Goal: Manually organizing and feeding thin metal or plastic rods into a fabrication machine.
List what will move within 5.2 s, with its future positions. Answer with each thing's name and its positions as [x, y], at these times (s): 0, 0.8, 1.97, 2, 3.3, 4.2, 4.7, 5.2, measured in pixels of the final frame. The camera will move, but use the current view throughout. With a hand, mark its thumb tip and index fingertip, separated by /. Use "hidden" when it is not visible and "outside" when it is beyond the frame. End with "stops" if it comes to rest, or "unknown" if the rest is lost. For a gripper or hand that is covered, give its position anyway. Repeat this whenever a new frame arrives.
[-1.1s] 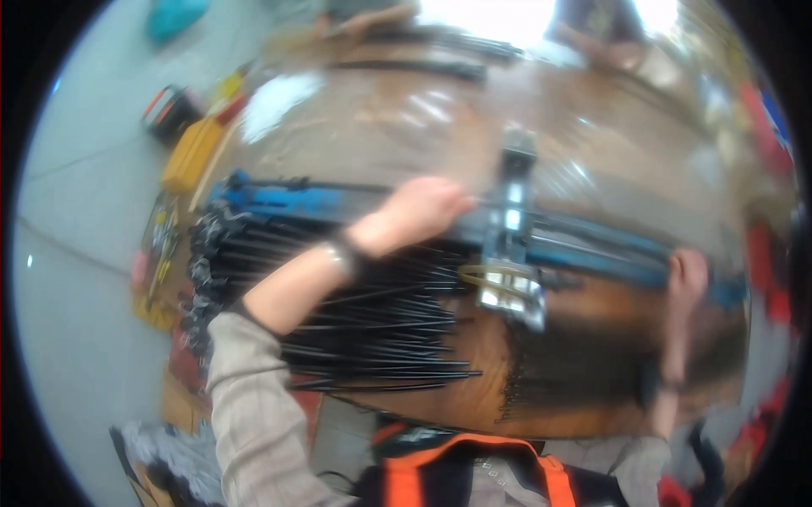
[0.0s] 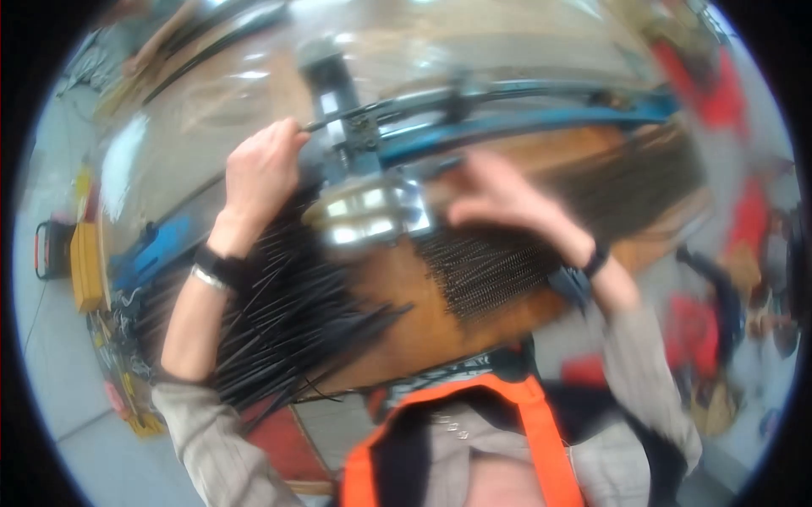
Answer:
black umbrella shaft with handle: [254, 152] [211, 92] stops
black umbrella shaft with handle: hidden hidden [297, 365] [298, 357] [327, 221] [131, 246] [162, 250] [161, 251]
long thin coil spring: hidden hidden hidden hidden [523, 159] outside [264, 13] [342, 81]
left hand: [300, 137]/[292, 139] [289, 294]/[284, 284] [391, 304]/[402, 275] [399, 300]/[412, 270] [306, 239]/[349, 180] [132, 273]/[115, 233] [165, 268]/[153, 237] [167, 259]/[157, 230]
right hand: [446, 205]/[447, 170] [469, 250]/[477, 241] [439, 278]/[431, 261] [447, 275]/[441, 256] [488, 187]/[494, 144] [321, 112]/[316, 105] [308, 103]/[301, 100] [468, 73]/[457, 74]

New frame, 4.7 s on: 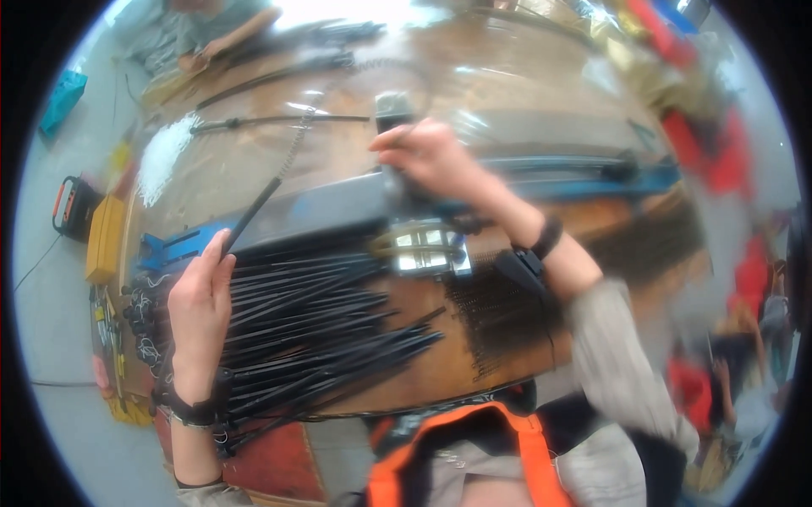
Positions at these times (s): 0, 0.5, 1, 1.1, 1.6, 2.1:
black umbrella shaft with handle: [228, 241] [224, 242] [264, 203] [263, 204] [264, 210] [268, 204]
long thin coil spring: [362, 65] [402, 139] [496, 168] [494, 166] [494, 165] hidden
left hand: [225, 258]/[223, 226] [226, 252]/[226, 222] [386, 173]/[372, 176] [388, 175]/[371, 179] [385, 178]/[373, 181] [372, 182]/[359, 187]
right hand: [384, 153]/[377, 149] [505, 149]/[496, 149] [594, 161]/[594, 161] [593, 161]/[593, 159] [593, 160]/[592, 159] [590, 171]/[586, 156]

